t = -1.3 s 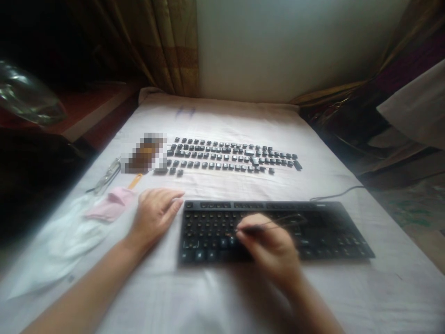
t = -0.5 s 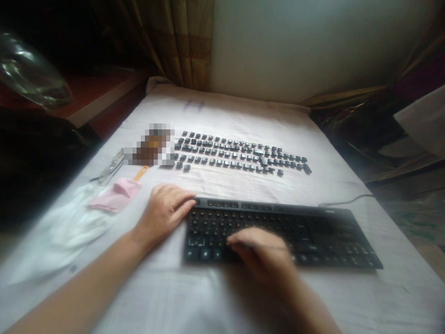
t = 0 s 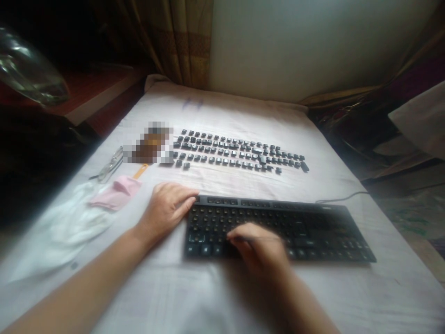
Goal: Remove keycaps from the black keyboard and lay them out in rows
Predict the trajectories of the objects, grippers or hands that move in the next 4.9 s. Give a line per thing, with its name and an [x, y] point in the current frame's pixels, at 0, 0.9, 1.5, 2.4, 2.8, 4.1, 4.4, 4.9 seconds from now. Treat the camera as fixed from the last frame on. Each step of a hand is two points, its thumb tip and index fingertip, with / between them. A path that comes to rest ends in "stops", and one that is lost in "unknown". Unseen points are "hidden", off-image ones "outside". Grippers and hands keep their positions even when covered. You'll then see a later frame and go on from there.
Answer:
wire keycap puller: [252, 239] [277, 232] [278, 241] [281, 247] [283, 248] [280, 214] [270, 220] [266, 228]
black keycap: [227, 239] [233, 234] [231, 226] [193, 165] stops
left hand: [194, 199]/[198, 194] [230, 249]/[226, 225] [223, 235]/[226, 221] [195, 168]/[195, 165] [193, 168]/[192, 163] [195, 174]/[197, 174] [195, 197]/[199, 195] [194, 199]/[197, 195]
right hand: [237, 237]/[229, 241] [246, 233]/[243, 233] [249, 232]/[244, 231] [252, 236]/[249, 234] [254, 237]/[251, 234] [255, 223]/[258, 220] [250, 229]/[250, 229] [248, 234]/[245, 234]

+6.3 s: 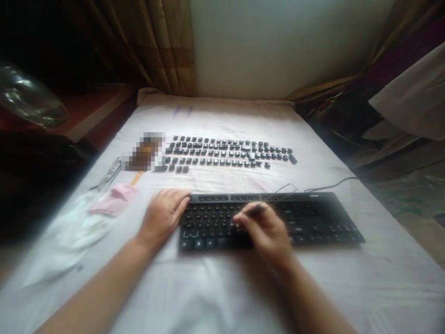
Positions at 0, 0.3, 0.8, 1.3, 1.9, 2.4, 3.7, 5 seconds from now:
wire keycap puller: [262, 206] [262, 208] [257, 226] [260, 231] [273, 223] [271, 225] [301, 198] [260, 207]
black keycap: [235, 227] [236, 226] [227, 233] [223, 225] [191, 170] stops
left hand: [187, 200]/[190, 194] [186, 200]/[189, 193] [224, 240]/[226, 232] [214, 233]/[221, 227] [192, 173]/[191, 169] [192, 171]/[192, 167] [184, 191]/[184, 191] [184, 202]/[185, 193]
right hand: [241, 217]/[242, 218] [239, 217]/[240, 218] [234, 229]/[229, 231] [236, 226]/[232, 224] [246, 219]/[245, 216] [245, 221]/[242, 218] [275, 196]/[276, 196] [247, 216]/[243, 217]

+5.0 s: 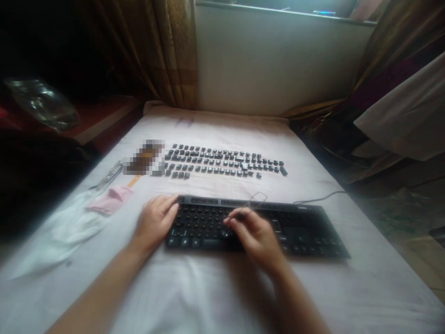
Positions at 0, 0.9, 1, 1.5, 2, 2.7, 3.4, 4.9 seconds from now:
wire keycap puller: [245, 212] [236, 228] [238, 226] [244, 228] [258, 218] [236, 237] [239, 233] [250, 232]
black keycap: [226, 234] [226, 234] [222, 235] [223, 234] [224, 228] [208, 238] [205, 223] [192, 176]
left hand: [176, 205]/[179, 197] [176, 205]/[179, 196] [176, 204]/[180, 196] [176, 205]/[180, 196] [177, 205]/[179, 195] [207, 241]/[210, 235] [198, 229]/[205, 219] [193, 179]/[194, 173]
right hand: [232, 220]/[230, 221] [227, 228]/[219, 229] [228, 228]/[220, 229] [231, 228]/[224, 228] [239, 224]/[236, 220] [221, 237]/[214, 233] [227, 229]/[220, 225] [237, 229]/[233, 222]

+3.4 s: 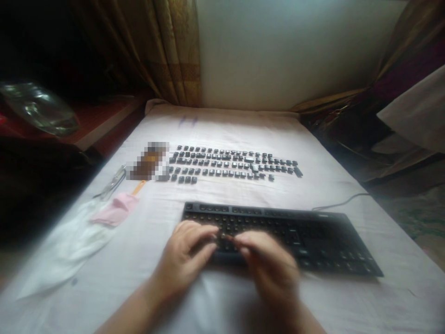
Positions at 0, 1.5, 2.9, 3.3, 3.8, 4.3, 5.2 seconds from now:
wire keycap puller: [261, 254] [276, 255] [295, 224] [276, 228] [267, 237] [261, 241] [271, 229]
black keycap: [218, 236] [200, 180] stops
left hand: [211, 243]/[218, 232] [201, 183]/[201, 177] [183, 203]/[186, 197] [185, 206]/[187, 202] stops
right hand: [246, 248]/[240, 245] [258, 248]/[256, 243] [271, 227]/[271, 223] [259, 235]/[256, 236] [256, 241]/[250, 243] [251, 243]/[245, 245] [257, 236]/[254, 237]

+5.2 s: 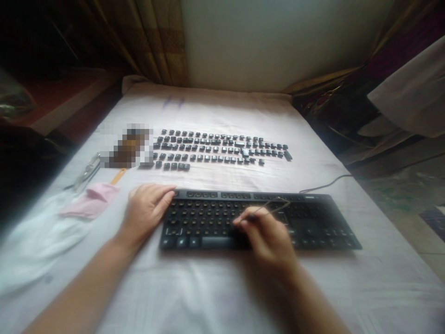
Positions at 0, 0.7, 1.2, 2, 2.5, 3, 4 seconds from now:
wire keycap puller: [259, 213] [274, 204] [276, 218] [270, 232] [280, 226] [281, 227] [312, 213]
black keycap: [236, 226] [239, 224] [229, 226] [219, 220] [189, 177] [193, 165] [193, 168]
left hand: [172, 193]/[175, 190] [173, 194]/[175, 187] [227, 241]/[223, 222] [212, 231]/[219, 220] [192, 182]/[191, 175] [195, 168]/[194, 165] [180, 171]/[180, 170]
right hand: [245, 221]/[242, 222] [255, 210]/[256, 210] [250, 226]/[245, 224] [247, 231]/[246, 228] [252, 227]/[252, 221] [253, 226]/[255, 221] [281, 210]/[282, 208]

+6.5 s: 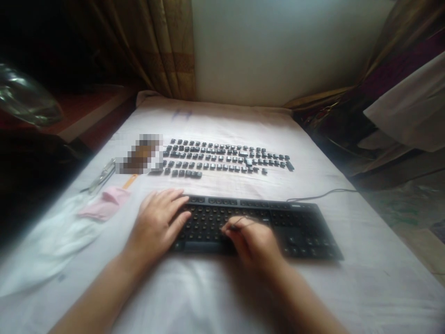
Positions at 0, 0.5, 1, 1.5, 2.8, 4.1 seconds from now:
wire keycap puller: [240, 225] [250, 220] [263, 214] [264, 231] [292, 226] [293, 203]
black keycap: [226, 235] [230, 233] [234, 234] [223, 239] [204, 173] [208, 175]
left hand: [189, 215]/[191, 201] [216, 254]/[217, 218] [219, 253]/[217, 222] [218, 244]/[222, 239] [205, 176]/[206, 172] [200, 193]/[201, 190]
right hand: [231, 229]/[226, 232] [238, 226]/[232, 228] [244, 221]/[243, 220] [239, 236]/[232, 235] [260, 223]/[258, 219] [272, 209]/[274, 205]

